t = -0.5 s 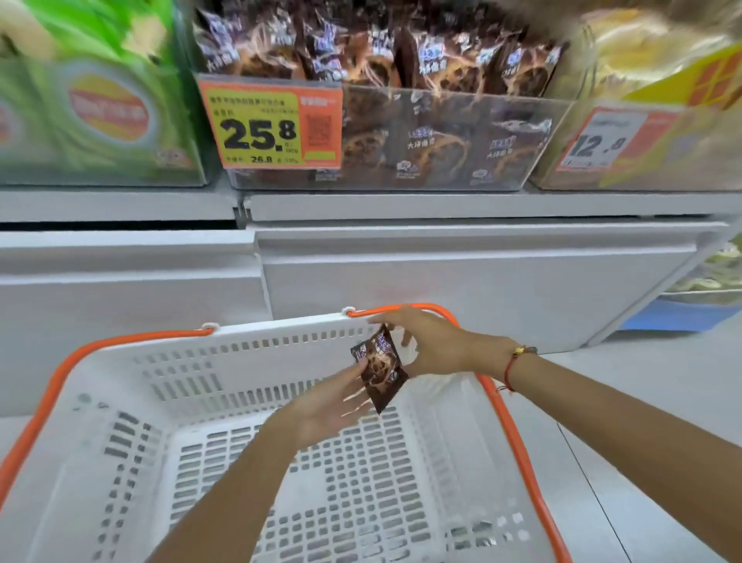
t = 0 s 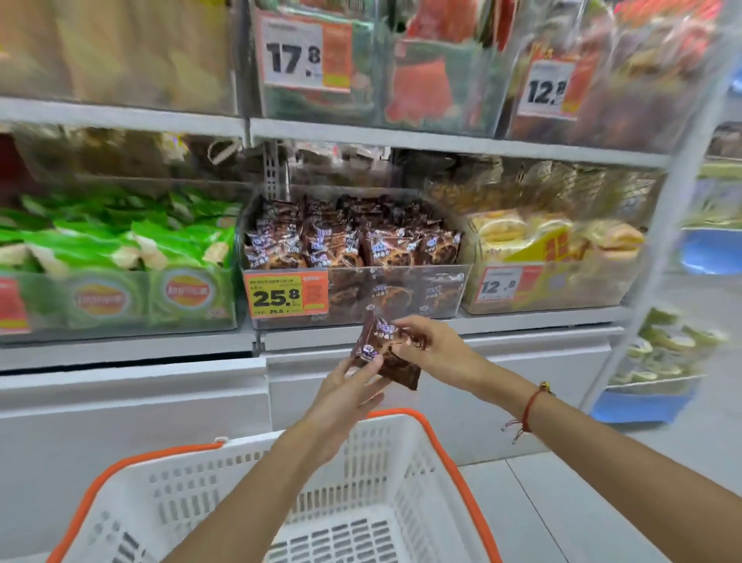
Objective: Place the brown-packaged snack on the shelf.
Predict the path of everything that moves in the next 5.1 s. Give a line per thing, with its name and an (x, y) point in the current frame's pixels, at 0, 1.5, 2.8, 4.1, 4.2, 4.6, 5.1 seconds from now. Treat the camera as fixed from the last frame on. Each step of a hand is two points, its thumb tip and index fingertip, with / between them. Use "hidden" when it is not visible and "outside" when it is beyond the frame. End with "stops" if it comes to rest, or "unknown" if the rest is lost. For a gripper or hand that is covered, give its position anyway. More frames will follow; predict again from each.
left hand: (383, 360)/(383, 349) (433, 227)/(434, 228) (371, 228)/(359, 224) (313, 233)/(295, 224) (313, 233)/(298, 225) (215, 185)/(230, 191) (82, 236)/(62, 228)
right hand: (393, 343)/(388, 325) (454, 252)/(450, 236) (424, 230)/(416, 231) (367, 225)/(366, 221) (365, 226)/(364, 226) (302, 191)/(300, 192) (129, 232)/(162, 212)

